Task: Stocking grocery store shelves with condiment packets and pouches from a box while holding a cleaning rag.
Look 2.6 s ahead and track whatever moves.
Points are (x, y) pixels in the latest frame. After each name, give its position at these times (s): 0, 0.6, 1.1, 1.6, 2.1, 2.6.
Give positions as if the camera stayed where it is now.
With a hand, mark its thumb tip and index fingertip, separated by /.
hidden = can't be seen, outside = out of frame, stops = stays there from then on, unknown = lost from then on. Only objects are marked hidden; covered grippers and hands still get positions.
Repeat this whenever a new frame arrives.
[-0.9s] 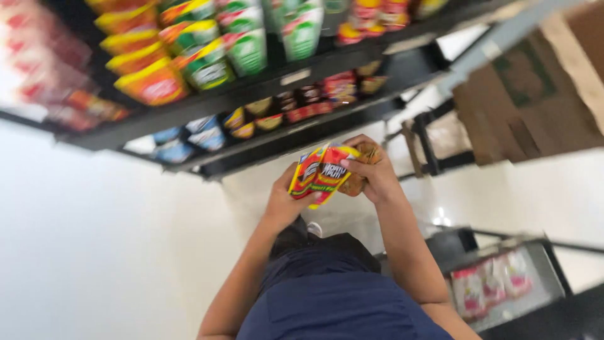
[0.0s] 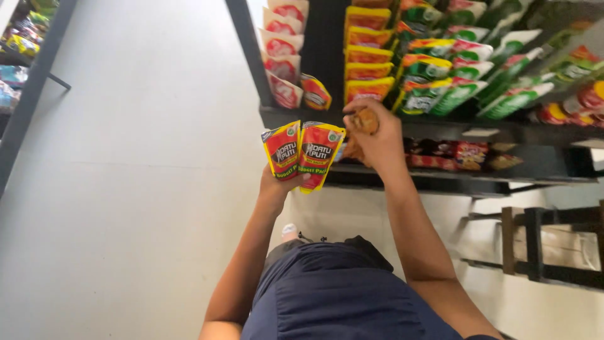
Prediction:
orange-brown cleaning rag: (362, 129) (326, 26) (321, 49) (315, 80) (333, 9) outside
red and yellow Datu Puti pouch: (318, 156) (269, 98) (261, 37) (268, 34) (305, 19) outside
red and yellow Datu Puti pouch: (283, 150) (234, 100) (224, 56) (238, 59) (240, 59) (274, 56)
red and yellow Datu Puti pouch: (315, 93) (313, 54) (304, 26) outside outside hidden
left hand: (309, 177)/(298, 157) (264, 120)/(252, 102) (261, 68)/(239, 48) (262, 64)/(242, 43) (262, 63)/(243, 40) (288, 71)/(271, 48)
right hand: (346, 121)/(349, 111) (320, 13)/(331, 20) outside (296, 17)/outside outside outside

